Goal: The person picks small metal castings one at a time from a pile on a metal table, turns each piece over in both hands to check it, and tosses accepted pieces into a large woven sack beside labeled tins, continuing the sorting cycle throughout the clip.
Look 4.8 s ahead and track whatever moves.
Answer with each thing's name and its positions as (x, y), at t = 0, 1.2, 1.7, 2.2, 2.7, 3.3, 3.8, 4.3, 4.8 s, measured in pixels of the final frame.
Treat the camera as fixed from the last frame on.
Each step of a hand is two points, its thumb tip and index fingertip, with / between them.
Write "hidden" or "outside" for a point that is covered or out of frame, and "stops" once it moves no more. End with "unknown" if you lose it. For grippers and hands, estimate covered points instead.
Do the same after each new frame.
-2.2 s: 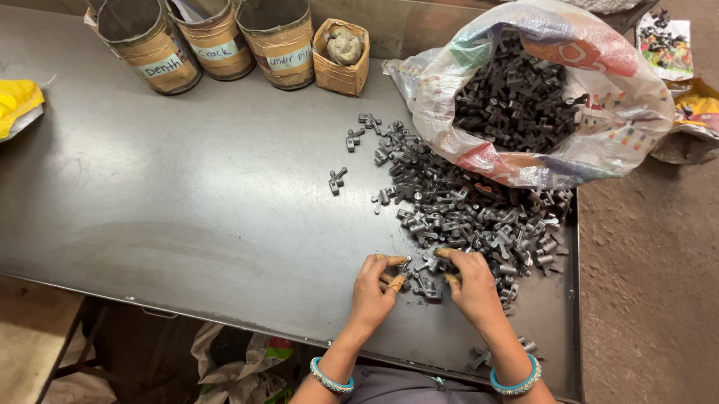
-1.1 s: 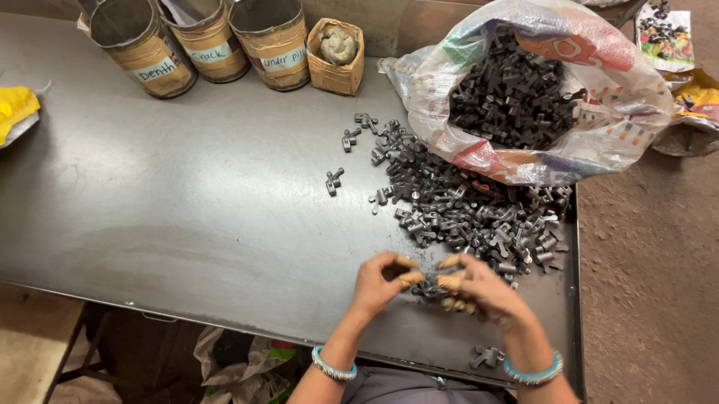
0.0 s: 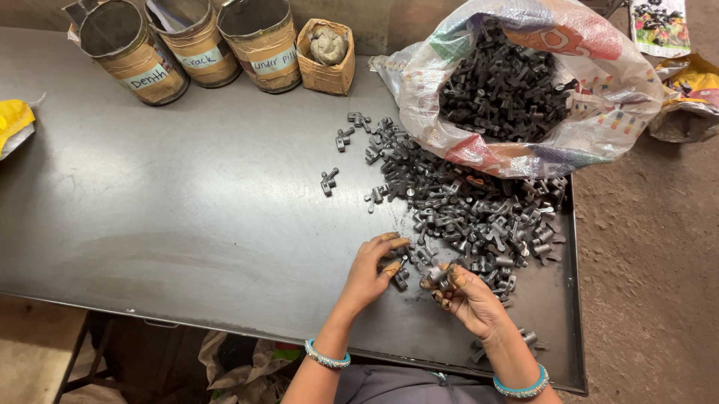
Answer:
small metal casting: (398, 256) (426, 272) (426, 275) hidden hidden hidden hidden hidden hidden
small metal casting: hidden (400, 245) (400, 245) (397, 242) (417, 258) (416, 268) (464, 203) hidden hidden
small metal casting: hidden hidden hidden (400, 276) (400, 276) (400, 276) (400, 276) (405, 268) (439, 273)
handful of metal castings: hidden hidden hidden hidden hidden hidden hidden (403, 195) (404, 256)
left hand: (396, 268)/(403, 243) (414, 277)/(415, 259) (407, 279)/(407, 269) (376, 262)/(371, 250) (396, 255)/(404, 243) (404, 255)/(403, 252) (396, 227)/(394, 198) (400, 209)/(413, 185) (402, 269)/(407, 237)
right hand: (453, 266)/(437, 264) (441, 275)/(442, 256) (433, 263)/(429, 265) (390, 255)/(395, 232) (430, 250)/(433, 237) (430, 258)/(424, 254) (462, 233)/(468, 209) (399, 281)/(414, 252) (450, 264)/(441, 255)

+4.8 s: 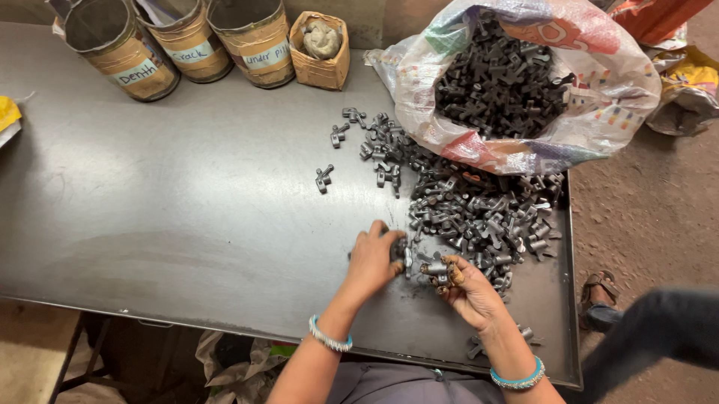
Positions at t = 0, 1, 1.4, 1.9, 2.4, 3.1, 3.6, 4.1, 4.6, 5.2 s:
handful of metal castings: (400, 252) (381, 272) (394, 256) hidden hidden hidden hidden hidden hidden hidden
small metal casting: hidden (409, 277) (418, 277) (425, 280) (417, 281) (416, 284) (423, 279) (419, 287) hidden hidden
small metal casting: hidden hidden hidden hidden hidden hidden hidden hidden (395, 258) (419, 275)
left hand: (398, 266)/(403, 234) (384, 290)/(379, 253) (398, 274)/(392, 240) (411, 282)/(421, 256) (403, 281)/(404, 263) (398, 278)/(402, 261) (403, 278)/(403, 264) (399, 278)/(398, 265) (383, 262)/(381, 246) (408, 276)/(408, 259)
right hand: (446, 260)/(438, 251) (419, 293)/(416, 271) (420, 286)/(429, 269) (434, 279)/(425, 267) (426, 288)/(433, 268) (424, 294)/(433, 273) (437, 269)/(429, 275) (425, 285)/(426, 289) (418, 274)/(403, 252) (427, 266)/(416, 260)

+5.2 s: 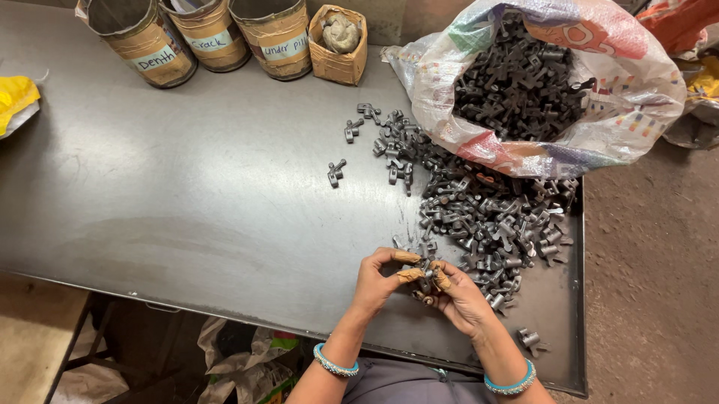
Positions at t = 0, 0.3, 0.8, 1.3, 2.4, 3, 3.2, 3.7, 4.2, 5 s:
small metal casting: (427, 247) (427, 247) (422, 259) (440, 270) hidden hidden hidden hidden hidden hidden
small metal casting: (400, 245) (400, 245) (399, 254) (409, 262) (412, 260) (414, 258) (430, 246) hidden hidden hidden
bunch of metal castings: hidden hidden hidden hidden hidden hidden (432, 191) (431, 183) (420, 231) (420, 237)
left hand: (414, 275)/(414, 258) (405, 271)/(404, 255) (400, 271)/(393, 243) (410, 274)/(409, 247) (393, 263)/(393, 234) (409, 262)/(407, 248) (420, 248)/(411, 216) (420, 207)/(438, 156) (406, 252)/(424, 213) (417, 278)/(416, 270)
right hand: (434, 266)/(423, 259) (425, 291)/(425, 286) (422, 267)/(425, 245) (450, 262)/(444, 251) (412, 262)/(416, 247) (428, 250)/(420, 253) (442, 244)/(443, 229) (441, 211)/(440, 184) (432, 256)/(430, 244) (450, 267)/(439, 262)

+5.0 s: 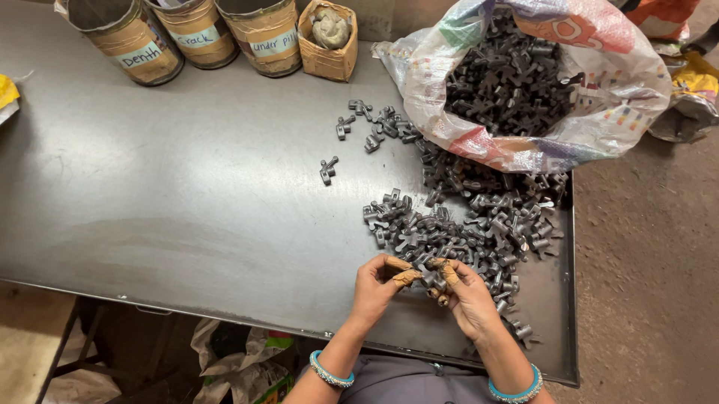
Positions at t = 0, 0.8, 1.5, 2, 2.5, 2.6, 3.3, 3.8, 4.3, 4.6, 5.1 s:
small metal casting: hidden (409, 249) (431, 265) (425, 274) hidden hidden hidden hidden hidden hidden hidden
small metal casting: hidden hidden hidden hidden (413, 257) (419, 255) (419, 269) (497, 121) hidden hidden hidden
left hand: (412, 274)/(410, 266) (385, 259)/(383, 255) (413, 273)/(413, 245) (412, 265)/(410, 255) (407, 262)/(409, 253) (402, 257)/(404, 248) (408, 254)/(409, 255) (389, 250)/(390, 247) (403, 270)/(404, 240) (415, 267)/(415, 252) (409, 268)/(407, 256)
right hand: (443, 262)/(433, 257) (410, 252)/(420, 226) (439, 259)/(434, 252) (432, 263)/(419, 265) (456, 242)/(460, 222) (438, 255)/(442, 238) (433, 271)/(430, 257) (481, 242)/(494, 199) (435, 261)/(433, 247) (442, 254)/(435, 242) (430, 266)/(432, 251)

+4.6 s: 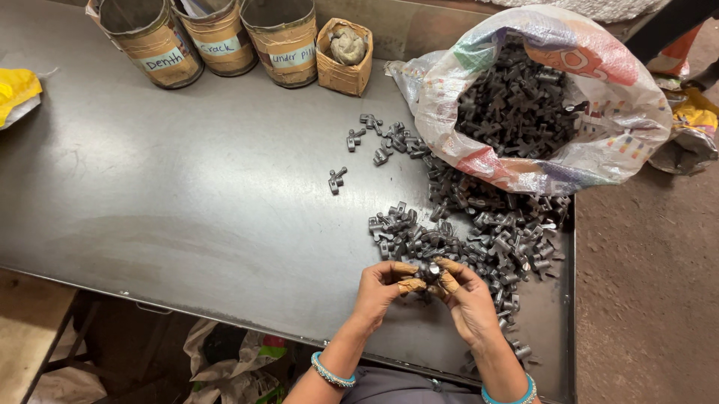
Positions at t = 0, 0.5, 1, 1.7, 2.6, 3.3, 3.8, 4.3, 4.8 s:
small metal casting: hidden hidden hidden hidden (434, 265) (413, 279) (426, 279) hidden hidden
small metal casting: hidden hidden hidden hidden hidden hidden hidden (424, 250) (438, 257)
left hand: (416, 281)/(416, 266) (409, 282)/(409, 270) (389, 265)/(393, 255) (385, 251)/(416, 266) (404, 256)/(396, 246) (401, 264)/(403, 266) (409, 268)/(408, 267) (400, 266)/(399, 257) (395, 261)/(403, 254)
right hand: (443, 270)/(437, 257) (431, 281)/(433, 266) (417, 297)/(415, 264) (438, 271)/(438, 267) (426, 277)/(449, 236) (419, 285)/(419, 266) (434, 287)/(434, 271) (421, 264)/(429, 233) (435, 268)/(440, 239)

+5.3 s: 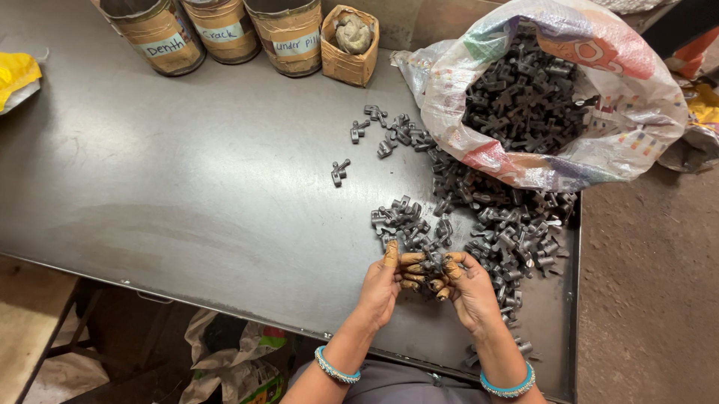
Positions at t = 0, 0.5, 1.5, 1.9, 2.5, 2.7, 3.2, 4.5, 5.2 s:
small metal casting: (435, 267) (484, 165) hidden hidden hidden hidden hidden hidden hidden
small metal casting: hidden hidden hidden hidden (413, 238) (423, 249) (432, 268) hidden hidden
small metal casting: hidden hidden hidden hidden hidden hidden hidden (443, 266) (438, 280)
left hand: (392, 245)/(421, 255) (380, 244)/(404, 254) (383, 239)/(415, 251) (379, 242)/(405, 252) (362, 240)/(382, 244) (368, 241)/(383, 237) (387, 216)/(383, 194) (403, 267)/(404, 246) (417, 282)/(420, 270)
right hand: (444, 258)/(444, 253) (475, 229)/(484, 207) (442, 252)/(443, 250) (434, 263)/(440, 253) (398, 246)/(425, 222) (415, 254)/(432, 231) (446, 263)/(432, 252) (443, 274)/(457, 249) (453, 266)/(437, 266)

